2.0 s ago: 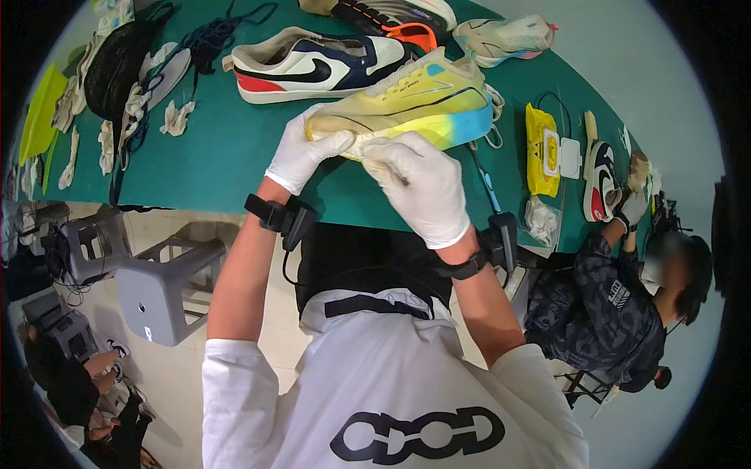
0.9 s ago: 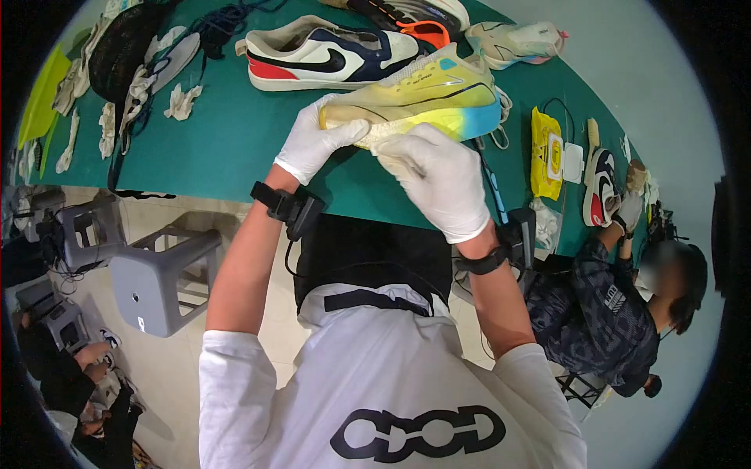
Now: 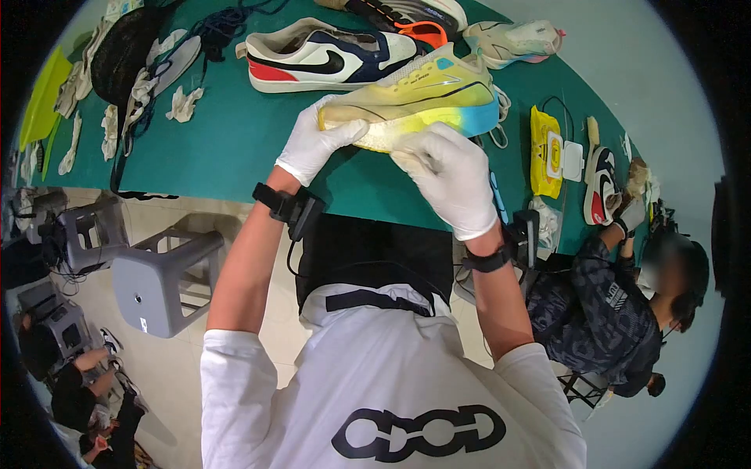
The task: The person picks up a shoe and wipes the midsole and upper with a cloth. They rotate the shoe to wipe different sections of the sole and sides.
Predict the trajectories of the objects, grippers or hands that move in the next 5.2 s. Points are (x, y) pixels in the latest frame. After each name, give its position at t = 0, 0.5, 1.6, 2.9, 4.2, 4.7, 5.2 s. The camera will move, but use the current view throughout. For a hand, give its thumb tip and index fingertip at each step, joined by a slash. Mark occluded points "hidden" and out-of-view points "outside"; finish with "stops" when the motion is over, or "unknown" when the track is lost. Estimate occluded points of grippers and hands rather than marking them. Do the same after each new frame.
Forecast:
white cleaning wipe: (408, 154) (417, 152) (418, 146) (416, 145) (446, 130) (432, 130) (420, 130)
right hand: (397, 158)/(403, 150) (408, 157)/(413, 151) (421, 149)/(423, 142) (414, 152)/(415, 143) (445, 140)/(450, 124) (423, 141)/(429, 135) (417, 141)/(418, 134)

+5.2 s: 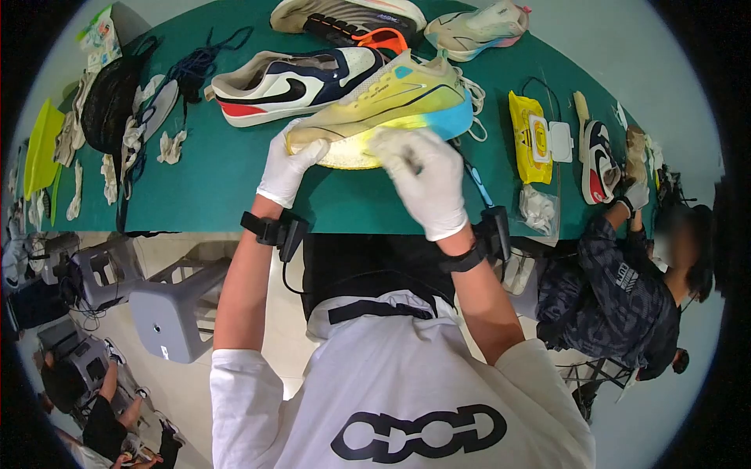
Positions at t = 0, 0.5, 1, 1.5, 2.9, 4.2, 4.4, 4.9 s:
white cleaning wipe: (379, 142) (359, 137) (347, 145) (356, 141) (402, 142) (410, 142) (402, 142) (450, 110)
right hand: (377, 153)/(377, 146) (357, 145)/(367, 138) (347, 153)/(358, 153) (355, 148)/(368, 150) (394, 147)/(403, 148) (407, 145)/(413, 152) (398, 149)/(407, 154) (442, 114)/(440, 121)

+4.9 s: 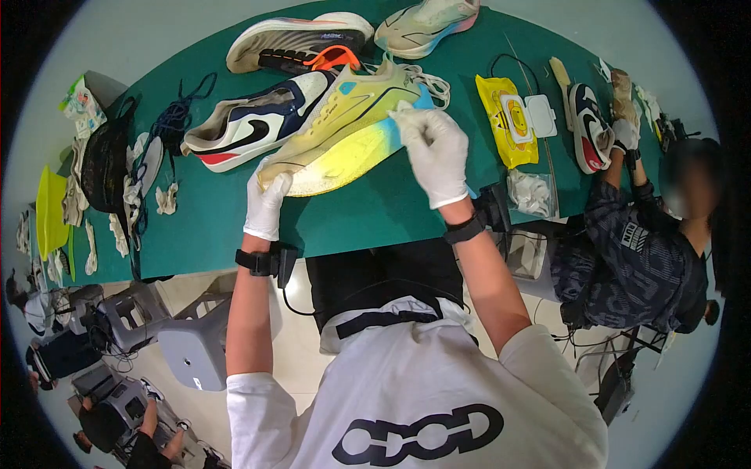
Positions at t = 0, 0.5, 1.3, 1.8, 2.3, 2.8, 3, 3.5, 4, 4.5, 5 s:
white cleaning wipe: (404, 115) (384, 132) (372, 143) (387, 120) (406, 111) (396, 137) (383, 150) (413, 126) (409, 136) (426, 139) (425, 130)
right hand: (395, 121)/(397, 129) (385, 140)/(381, 139) (372, 158)/(367, 149) (388, 132)/(385, 125) (398, 126)/(396, 112) (399, 144)/(397, 141) (382, 163)/(384, 162) (409, 136)/(412, 143) (408, 145)/(408, 146) (439, 137)/(434, 131) (421, 143)/(430, 130)

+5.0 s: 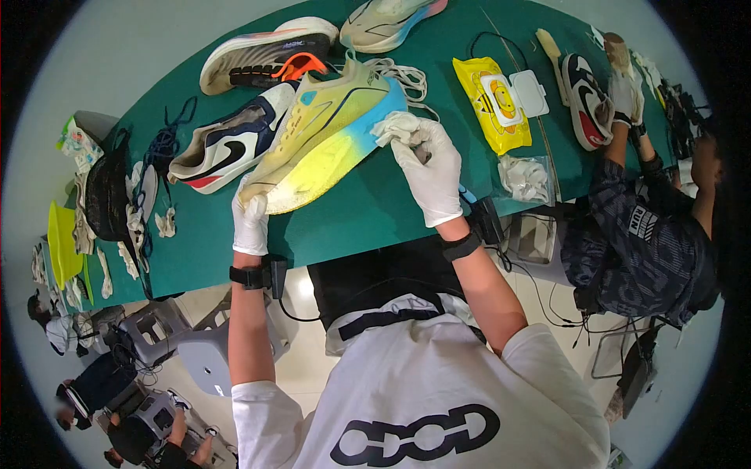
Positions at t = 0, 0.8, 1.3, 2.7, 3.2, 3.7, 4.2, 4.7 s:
yellow and blue running shoe: (324, 136) (322, 137) (321, 139) (314, 140) (308, 137) (300, 142) stops
white cleaning wipe: (395, 128) (368, 135) (341, 145) (287, 193) (287, 191) stops
left hand: (260, 198)/(260, 169) (262, 193)/(263, 169) (268, 192)/(265, 171) (272, 185)/(269, 169) stops
right hand: (394, 142)/(402, 126) (369, 141)/(378, 134) (338, 151)/(345, 147) (299, 203)/(300, 190) (299, 201)/(297, 189) (293, 200)/(294, 191) (287, 202)/(288, 189) (293, 201)/(296, 187)

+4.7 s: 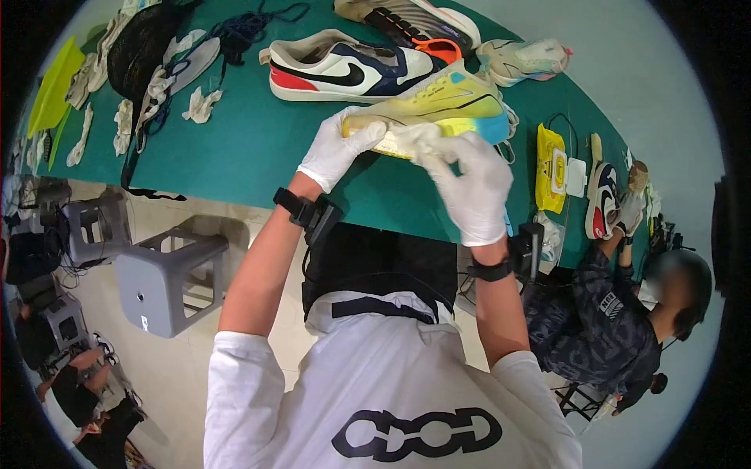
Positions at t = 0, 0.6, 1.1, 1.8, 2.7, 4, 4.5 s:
white cleaning wipe: (420, 141) (454, 137) (406, 136) (394, 146) (471, 143) (473, 139) (478, 136)
left hand: (384, 128)/(381, 118) (383, 129)/(380, 117) (384, 133)/(380, 119) (383, 136)/(380, 117) (375, 130)/(372, 115) (370, 130)/(367, 114) (368, 129)/(364, 115)
right hand: (422, 158)/(435, 148) (450, 152)/(459, 146) (398, 139)/(408, 133) (393, 149)/(400, 143) (463, 158)/(475, 134) (462, 150)/(472, 144) (472, 147)/(476, 146)

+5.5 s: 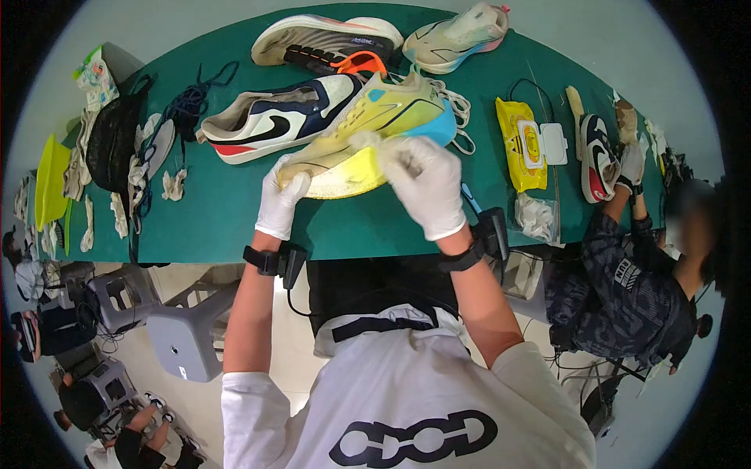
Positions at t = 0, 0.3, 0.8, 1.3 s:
white cleaning wipe: (370, 143) (333, 167) (368, 129) (361, 130)
right hand: (386, 153)/(391, 153) (346, 171)/(357, 173) (371, 138)/(382, 146) (372, 142)/(378, 142)

